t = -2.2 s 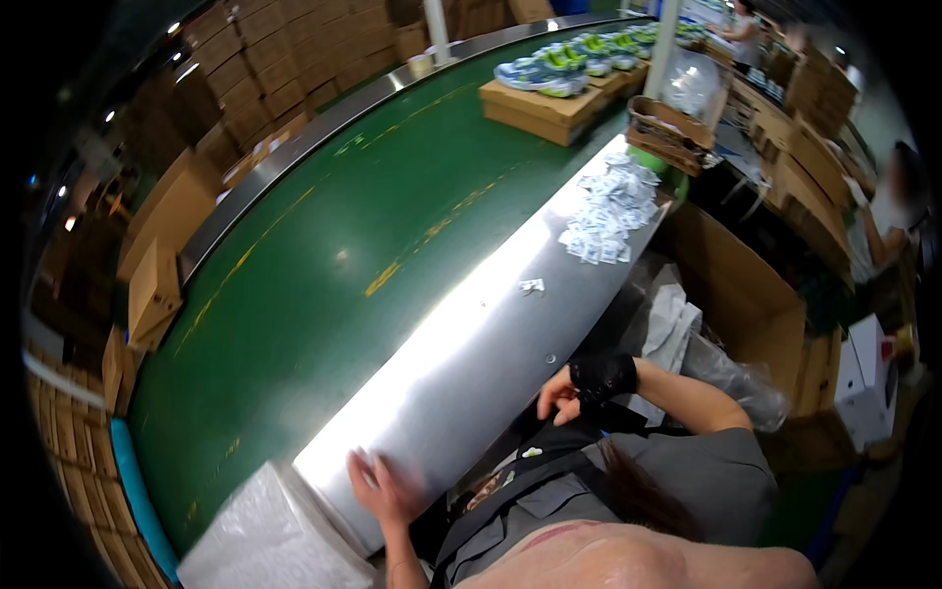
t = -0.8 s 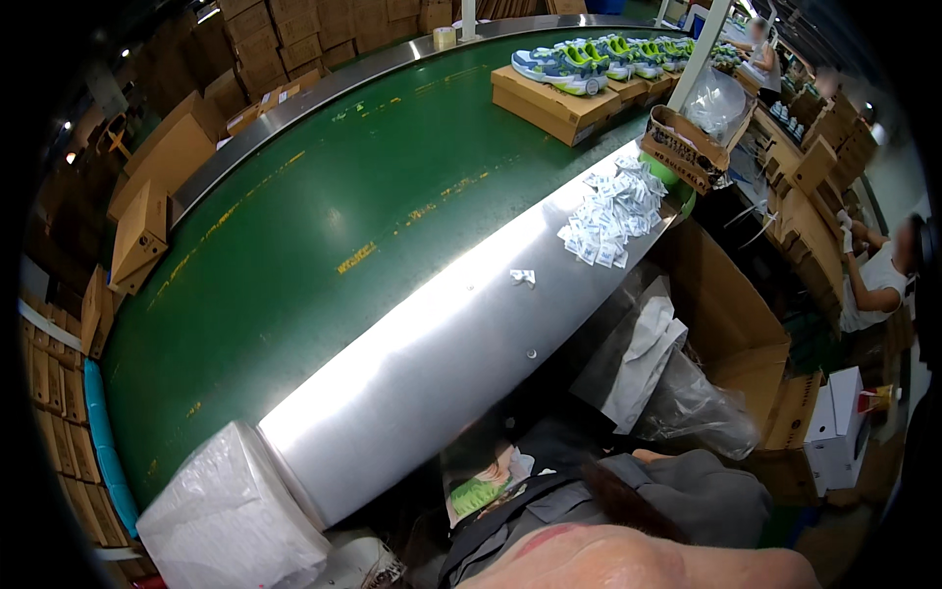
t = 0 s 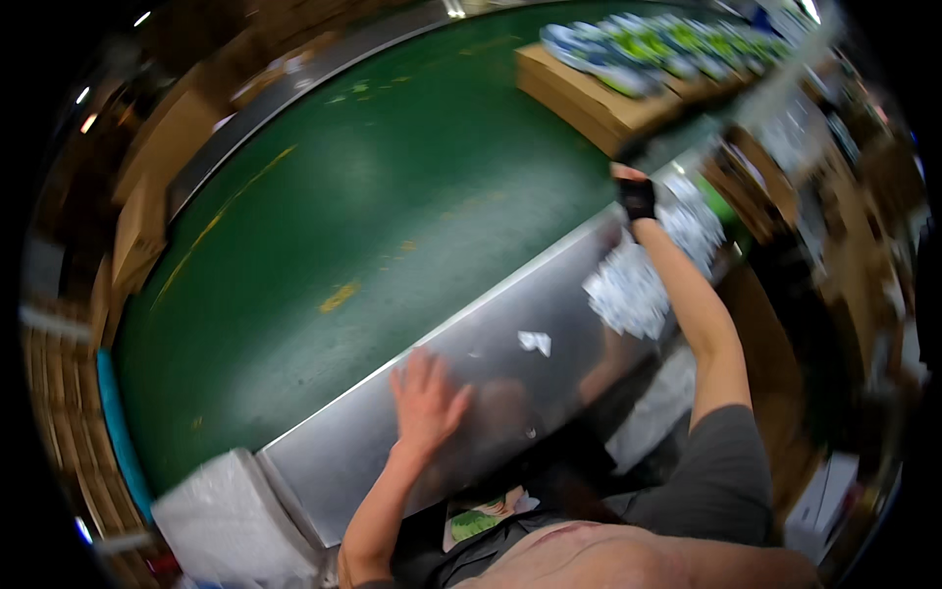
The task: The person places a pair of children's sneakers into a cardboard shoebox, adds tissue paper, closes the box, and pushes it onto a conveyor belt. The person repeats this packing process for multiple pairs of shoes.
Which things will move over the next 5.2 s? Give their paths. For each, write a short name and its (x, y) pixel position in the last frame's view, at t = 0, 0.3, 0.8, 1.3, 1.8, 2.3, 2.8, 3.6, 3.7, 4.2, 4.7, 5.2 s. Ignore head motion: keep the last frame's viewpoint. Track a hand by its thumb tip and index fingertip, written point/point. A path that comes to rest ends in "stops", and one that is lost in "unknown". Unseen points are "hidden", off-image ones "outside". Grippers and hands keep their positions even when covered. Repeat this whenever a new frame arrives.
brown cardboard shoebox: (592, 100) (570, 97) (477, 163) (345, 261) (345, 261) (348, 211) (286, 252) (350, 260) (348, 261) (349, 255) (281, 274) (281, 274)
blue and lime sneaker: (596, 62) (582, 64) (463, 122) (370, 193) (332, 459) (378, 465) stops
blue and lime sneaker: (626, 47) (608, 49) (523, 97) (433, 149) (320, 407) (371, 412) stops
white patterned tissue sheet: hidden hidden hidden hidden hidden hidden hidden (232, 526) (232, 526) (231, 525) (139, 461) (293, 288)
left hand: (463, 390)/(445, 362) (456, 380)/(429, 355) (456, 373)/(430, 346) (372, 447)/(362, 433) (267, 397)/(258, 384) (344, 348)/(326, 327) (339, 370)/(338, 389) (268, 527)/(255, 528) (266, 526)/(259, 525) (264, 524)/(262, 530) (125, 461)/(133, 447) (280, 368)/(249, 344)
right hand: (618, 170)/(618, 170) (612, 122)/(612, 141) (493, 279)/(500, 276) (410, 206)/(434, 170) (404, 463)/(392, 437) (409, 321)/(386, 274) (503, 207)/(516, 183) (373, 360)/(373, 349) (368, 358)/(370, 351) (353, 374)/(357, 371) (246, 479)/(202, 411) (545, 128)/(550, 125)

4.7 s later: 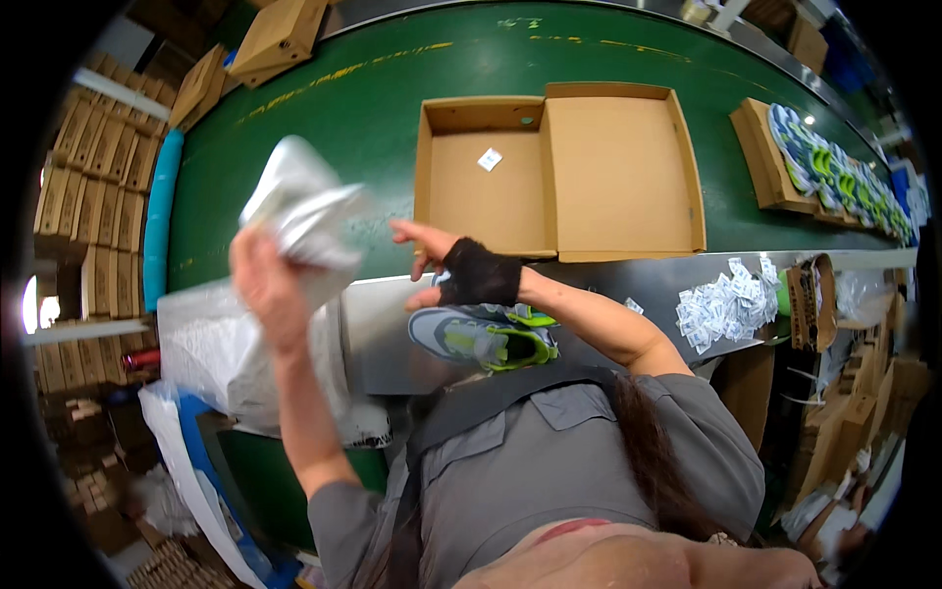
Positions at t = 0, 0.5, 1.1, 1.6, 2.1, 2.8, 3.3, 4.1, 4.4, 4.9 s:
brown cardboard shoebox: (548, 174) (548, 174) (548, 174) (548, 174) (548, 174) (548, 174) (502, 139) (394, 196) (445, 293) (399, 370)
blue and lime sneaker: (483, 339) (483, 339) (474, 336) (521, 149) hidden hidden hidden hidden hidden hidden
blue and lime sneaker: (508, 309) (508, 309) (508, 309) (508, 309) (508, 309) (466, 171) (474, 161) hidden hidden hidden
white patterned tissue sheet: (299, 243) (529, 173) (594, 180) (548, 162) (537, 142) (537, 142) (537, 142) hidden hidden hidden
left hand: (262, 235)/(277, 223) (451, 219)/(432, 184) (430, 223)/(430, 222) (367, 158)/(361, 162) (480, 228)/(479, 248) (462, 226)/(446, 196) (480, 168)/(485, 185) (388, 210)/(417, 203) (440, 297)/(431, 258) (422, 367)/(385, 333)
right hand: (413, 303)/(395, 223) (738, 193)/(740, 192) (525, 363)/(532, 352) (533, 197)/(548, 196) (548, 225)/(553, 206) (615, 275)/(619, 266) (559, 225)/(568, 219) (525, 252)/(494, 229) (476, 210)/(473, 168) (351, 242)/(360, 216)

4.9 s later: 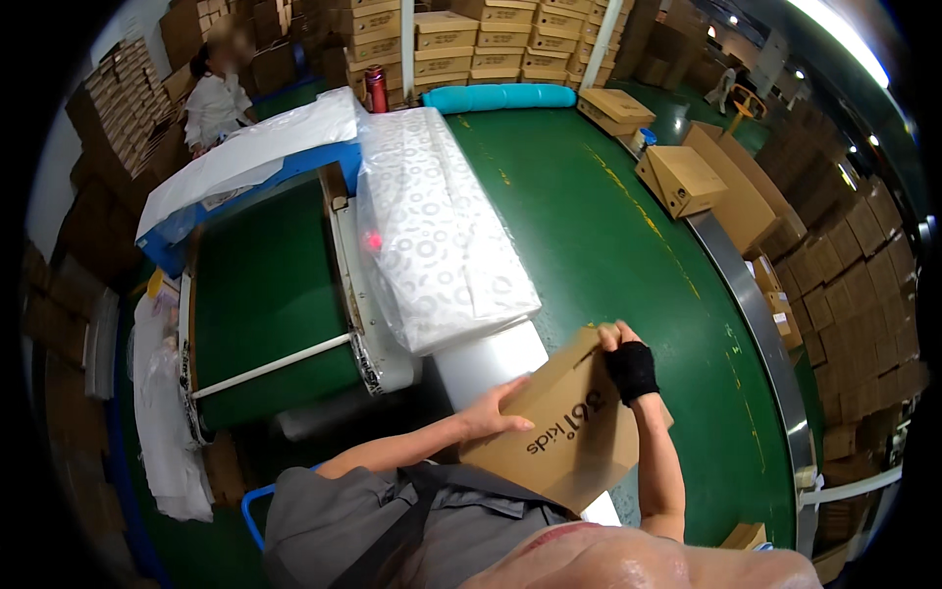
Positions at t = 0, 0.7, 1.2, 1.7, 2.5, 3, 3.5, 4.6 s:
brown cardboard shoebox: (567, 420) (282, 269) hidden hidden hidden hidden hidden hidden
brown cardboard shoebox: (745, 537) (745, 537) (745, 537) (745, 537) (745, 537) (745, 537) (733, 549) (683, 489)
blue and lime sneaker: (757, 568) (757, 568) (757, 568) (753, 572) (697, 561) (550, 521) stops
blue and lime sneaker: (757, 585) (757, 585) (757, 585) (758, 582) (727, 567) (594, 507) stops
small white desiccant packets: hidden hidden (588, 530) (571, 506) hidden hidden hidden (648, 464)
left hand: (525, 425)/(525, 379) (321, 244)/(330, 255) (592, 442)/(586, 449) (584, 494)/(579, 498) (638, 477)/(634, 477) (622, 501)/(605, 494) (669, 523)/(664, 513) (462, 277)/(466, 260)
right hand: (603, 335)/(617, 334) (603, 529)/(621, 529) (581, 530)/(586, 528) (712, 579)/(731, 577) (676, 586)/(696, 574) (645, 535)/(650, 537) (717, 549)/(735, 541) (600, 458)/(600, 454)

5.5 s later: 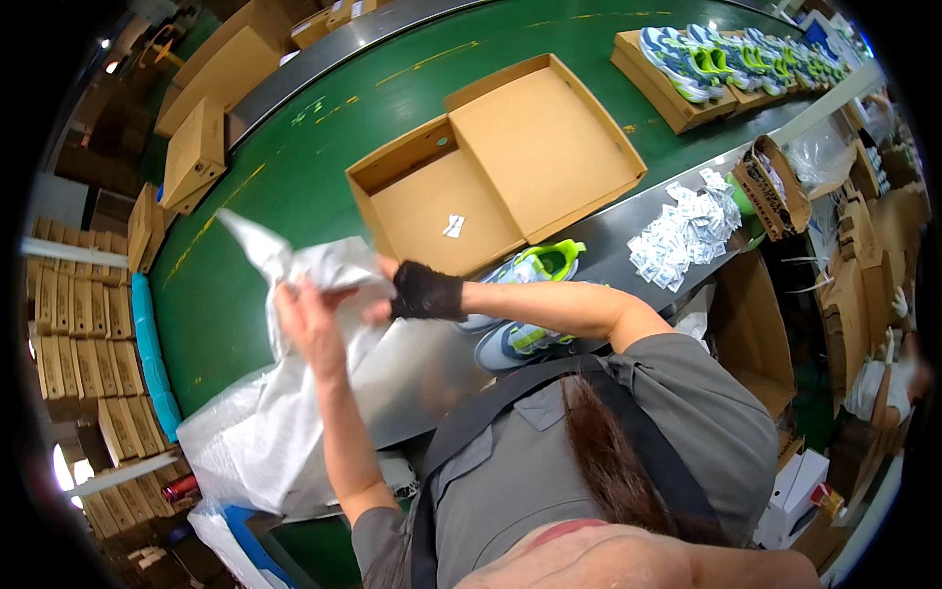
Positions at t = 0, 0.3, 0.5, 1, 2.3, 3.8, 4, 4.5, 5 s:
brown cardboard shoebox: (486, 180) (486, 180) (486, 180) (486, 180) (486, 180) (440, 178) (429, 162) (385, 210) (325, 311)
blue and lime sneaker: (523, 342) (523, 342) (523, 342) (536, 333) (433, 224) hidden hidden hidden hidden
blue and lime sneaker: (530, 271) (530, 271) (530, 271) (530, 271) (530, 271) (432, 200) (420, 199) hidden hidden
white patterned tissue sheet: (302, 346) (409, 202) (494, 160) (500, 172) (441, 170) (441, 170) (441, 170) hidden hidden
left hand: (296, 290)/(299, 276) (421, 232)/(392, 208) (387, 271)/(353, 256) (360, 256)/(379, 267) (368, 296)/(355, 283) (435, 204)/(440, 221) (378, 229)/(393, 231) (366, 249)/(378, 254) (294, 378)/(309, 350)
right hand: (377, 317)/(363, 267) (537, 111)/(549, 112) (653, 116)/(666, 120) (590, 318)/(590, 302) (487, 216)/(484, 194) (529, 240)/(530, 234) (511, 218)/(513, 201) (490, 239)/(457, 229) (474, 262)/(444, 238)

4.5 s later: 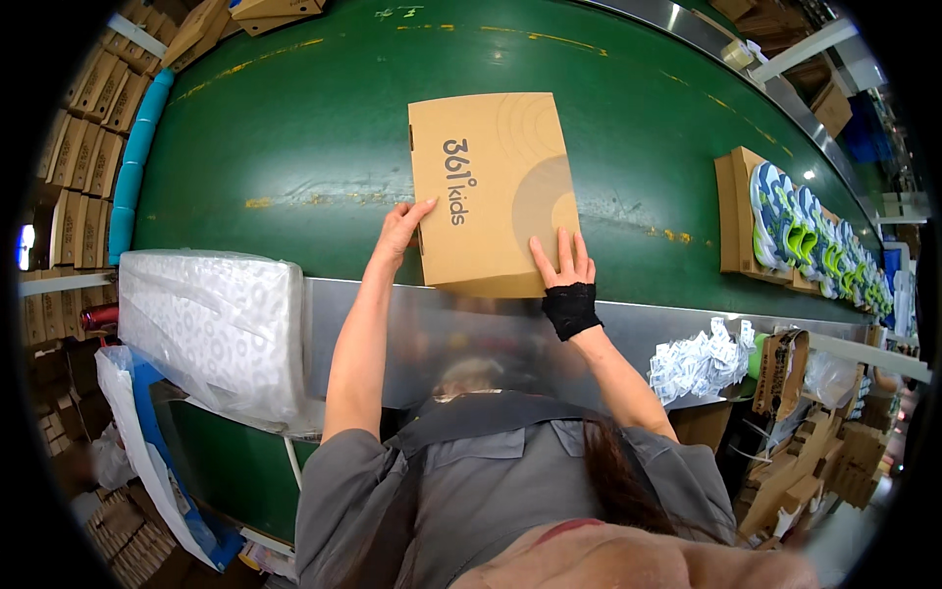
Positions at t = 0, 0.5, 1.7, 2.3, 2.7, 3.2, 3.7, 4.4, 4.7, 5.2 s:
brown cardboard shoebox: (493, 191) (345, 241) hidden hidden hidden hidden hidden hidden hidden hidden
brown cardboard shoebox: (748, 218) (748, 218) (748, 218) (748, 218) (752, 208) (606, 206) (580, 182) stops
blue and lime sneaker: (773, 218) (773, 218) (767, 245) (558, 369) stops
blue and lime sneaker: (795, 224) (795, 224) (767, 203) (581, 320) stops
white patterned tissue sheet: hidden hidden hidden hidden hidden hidden hidden (211, 321) (208, 332) (355, 270)
small white desiccant packet: hidden hidden hidden hidden hidden hidden (621, 342) (494, 196) stops
left hand: (428, 198)/(431, 206) (280, 305)/(310, 278) (416, 336)/(409, 319) (605, 294)/(574, 296) (672, 288)/(673, 249) (536, 269)/(524, 257) (436, 260)/(430, 237) (256, 342)/(238, 335) (207, 356)/(207, 359) (380, 225)/(391, 216)
right hand: (556, 270)/(534, 243) (545, 300)/(539, 267) (781, 257)/(785, 238) (649, 282)/(652, 272) (717, 224)/(724, 202) (723, 309)/(728, 301) (628, 361)/(640, 351) (644, 217)/(640, 207) (688, 289)/(694, 280) (651, 313)/(680, 281)

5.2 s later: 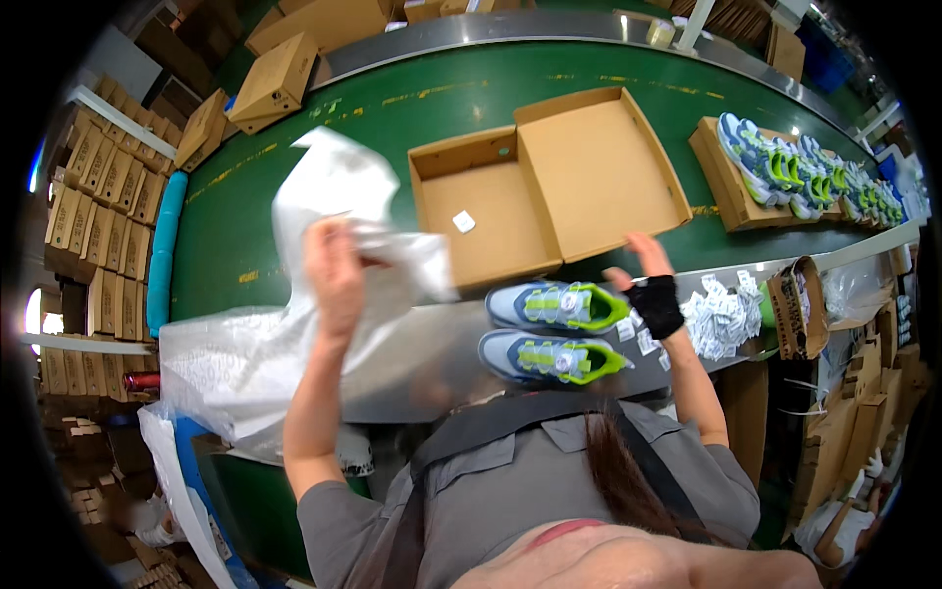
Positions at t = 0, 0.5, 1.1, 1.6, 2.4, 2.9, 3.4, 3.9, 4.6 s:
brown cardboard shoebox: (537, 188) (537, 188) (537, 188) (537, 188) (537, 188) (537, 188) (537, 188) (457, 211) (472, 226)
blue and lime sneaker: (552, 358) (552, 358) (546, 357) (486, 255) hidden hidden hidden hidden hidden
blue and lime sneaker: (556, 306) (556, 306) (556, 306) (556, 306) (544, 308) (519, 304) (449, 208) hidden hidden
white patterned tissue sheet: (339, 272) (547, 160) (575, 174) (523, 178) (498, 189) (490, 186) (490, 186) hidden hidden
left hand: (343, 229)/(352, 226) (500, 232)/(490, 189) (406, 259)/(413, 262) (376, 245)/(375, 244) (479, 254)/(468, 236) (513, 337)/(502, 282) (449, 205)/(453, 215) (373, 244)/(386, 245) (414, 242)/(424, 248)
right hand: (612, 276)/(629, 238) (687, 152)/(687, 156) (606, 355)/(613, 337) (554, 283)/(550, 263) (567, 280)/(577, 274) (549, 319)/(558, 309) (538, 299)/(539, 281) (529, 256)/(510, 231) (527, 315)/(512, 275)

